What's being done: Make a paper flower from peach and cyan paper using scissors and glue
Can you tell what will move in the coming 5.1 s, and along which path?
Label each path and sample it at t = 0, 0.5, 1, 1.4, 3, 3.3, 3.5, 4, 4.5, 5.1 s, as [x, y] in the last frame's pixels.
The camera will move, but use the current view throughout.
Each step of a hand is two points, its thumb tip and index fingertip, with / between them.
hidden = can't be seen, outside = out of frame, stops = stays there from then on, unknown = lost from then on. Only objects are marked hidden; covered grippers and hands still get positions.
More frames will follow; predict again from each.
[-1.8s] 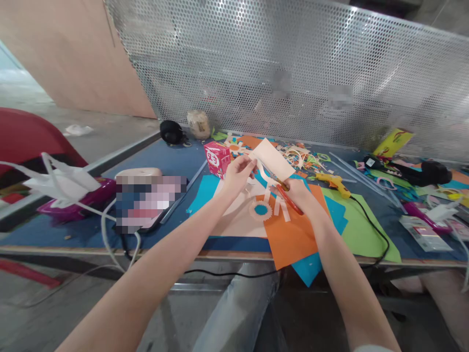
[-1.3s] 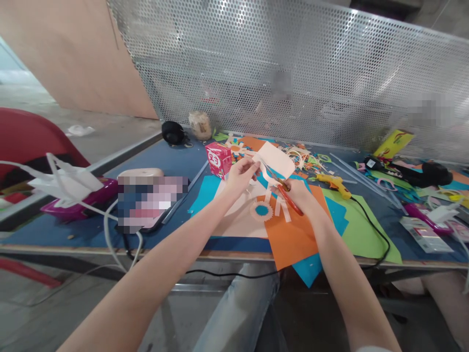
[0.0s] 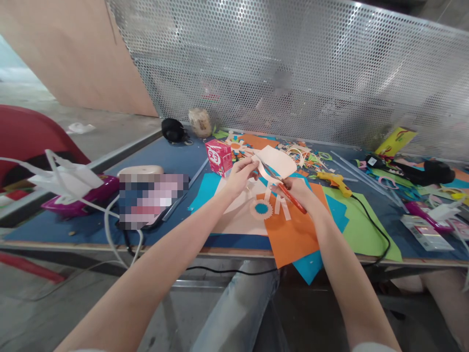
orange-handled scissors: [287, 192] [286, 190] [293, 187] [304, 185] [290, 167] [285, 171] [286, 172] [290, 169] [292, 171] [296, 167]
peach paper piece: [277, 161] [275, 159] [285, 156] [297, 199] stops
left hand: [261, 164]/[256, 171] [260, 163]/[257, 170] [254, 159]/[254, 164] [264, 171]/[262, 171] [267, 176]/[259, 148] [273, 181]/[271, 171] [272, 178]/[270, 173] [260, 164]/[259, 163] [273, 179]/[271, 177] [266, 181]/[266, 161]
right hand: [270, 189]/[279, 193] [270, 188]/[284, 194] [276, 183]/[286, 188] [288, 178]/[292, 186] [275, 167]/[285, 167] [276, 175]/[284, 171] [277, 172]/[284, 170] [284, 169]/[292, 169] [283, 170]/[288, 168] [281, 169]/[288, 166]

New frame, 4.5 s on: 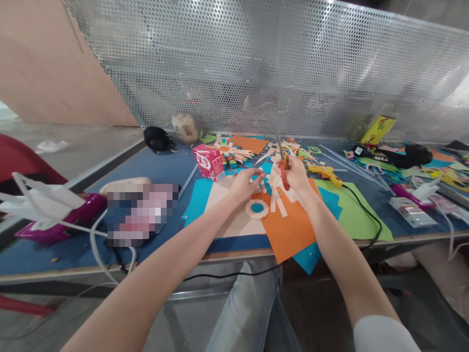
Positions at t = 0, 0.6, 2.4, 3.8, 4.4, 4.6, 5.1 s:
orange-handled scissors: [283, 167] [287, 163] [294, 153] [288, 157] [280, 159] [284, 158] [283, 162]
bunch of peach paper strips: [277, 201] [277, 201] [273, 170] [262, 178] stops
left hand: [265, 178]/[263, 175] [259, 180]/[257, 160] [265, 179]/[265, 174] [266, 173]/[264, 171] [271, 177]/[270, 172] stops
right hand: [274, 167]/[279, 165] [272, 166]/[279, 163] [284, 160]/[286, 151] [274, 165]/[278, 154] [273, 168]/[276, 158] [274, 165]/[282, 159] [272, 167]/[279, 165]

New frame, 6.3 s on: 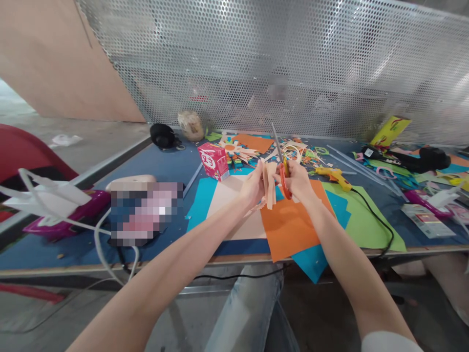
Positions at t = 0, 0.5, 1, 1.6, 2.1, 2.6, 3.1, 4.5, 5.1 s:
orange-handled scissors: [283, 168] [300, 161] [302, 159] [301, 161] [297, 161] [296, 162] [290, 165] [291, 167] [287, 172]
left hand: [270, 162]/[273, 170] [276, 167]/[278, 165] [286, 172]/[289, 180] [289, 178]/[290, 185] [292, 178]/[285, 184] [292, 181]/[283, 189] [288, 180]/[275, 184] [289, 186]/[285, 183] [288, 186]/[282, 186]
right hand: [272, 176]/[277, 171] [289, 165]/[292, 160] [291, 163]/[295, 159] [293, 166]/[294, 160] [289, 166]/[292, 162] [282, 165]/[286, 161] [278, 174]/[278, 166] [277, 176]/[278, 166] [276, 178]/[275, 166]

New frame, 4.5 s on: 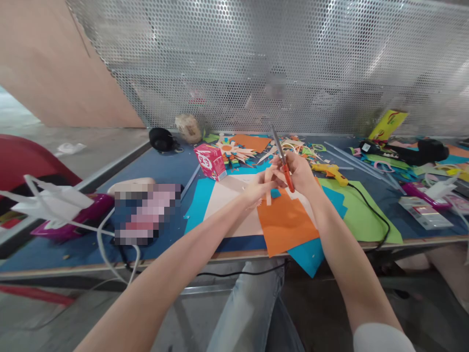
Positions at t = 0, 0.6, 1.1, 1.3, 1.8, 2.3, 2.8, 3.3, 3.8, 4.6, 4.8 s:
orange-handled scissors: [284, 164] [281, 169] [279, 170] [282, 167] [287, 161] [294, 159] [289, 171] [287, 164] [291, 160] [290, 167] [292, 167]
bunch of peach paper strips: [270, 180] [271, 175] [271, 175] [273, 174] [274, 167] [273, 167] [251, 150] [260, 159] [272, 172] [257, 142] [264, 139]
left hand: [284, 183]/[280, 180] [283, 183]/[277, 184] [283, 183]/[278, 189] [285, 182]/[281, 183] [277, 168]/[272, 178] [275, 169]/[269, 179] [253, 150]/[253, 159] [263, 162]/[259, 171] [277, 174]/[273, 180] [258, 148]/[258, 152] [263, 146]/[261, 148]
right hand: [271, 173]/[272, 164] [271, 175]/[270, 164] [271, 176]/[272, 168] [273, 172]/[274, 163] [274, 168]/[280, 159] [279, 161]/[285, 155] [277, 174]/[285, 167] [273, 166]/[279, 166] [275, 166]/[281, 160] [278, 170]/[288, 167] [280, 169]/[290, 168]

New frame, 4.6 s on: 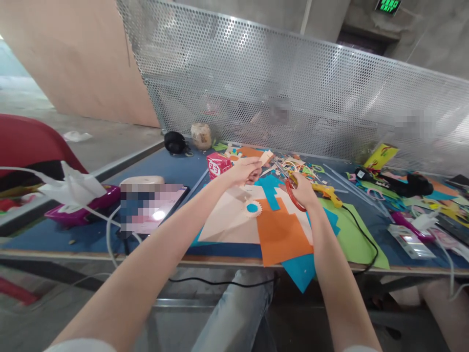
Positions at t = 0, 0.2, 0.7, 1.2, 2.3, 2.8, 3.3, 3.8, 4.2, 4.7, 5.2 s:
orange-handled scissors: [290, 184] [293, 184] [308, 179] [327, 170] [326, 173] [326, 174] [325, 175] [316, 183] [290, 195] [286, 203] [286, 203]
bunch of peach paper strips: [265, 158] [271, 157] [291, 155] [314, 151] [312, 153] [314, 153] [312, 154] [296, 152] [265, 171] [250, 173] [249, 177]
left hand: [264, 164]/[264, 167] [269, 162]/[267, 164] [291, 160]/[292, 162] [312, 158]/[315, 158] [311, 158]/[315, 159] [312, 160]/[313, 159] [313, 161]/[314, 161] [297, 154]/[302, 155] [269, 172]/[271, 174] [256, 175]/[254, 179] [254, 177]/[255, 181]
right hand: [280, 185]/[289, 184] [281, 184]/[290, 185] [293, 179]/[302, 185] [311, 171]/[320, 177] [312, 172]/[322, 178] unknown

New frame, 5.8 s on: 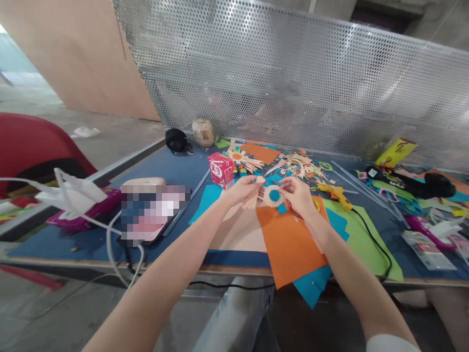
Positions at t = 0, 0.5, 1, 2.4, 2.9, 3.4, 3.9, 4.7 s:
bunch of peach paper strips: [257, 186] [265, 188] [253, 206] [260, 187] [263, 190] stops
toothed peach and cyan paper disc: [274, 196] [276, 191] [272, 185] [273, 184] [276, 182] stops
left hand: [266, 182]/[264, 185] [270, 187]/[271, 177] [272, 183]/[270, 174] [272, 187]/[273, 172] [273, 189]/[278, 180] [272, 190]/[278, 188] [275, 189]/[278, 174] [275, 190]/[279, 176]
right hand: [278, 191]/[280, 184] [282, 187]/[286, 181] [280, 189]/[282, 193] [279, 189]/[280, 192] [280, 191]/[278, 194] stops

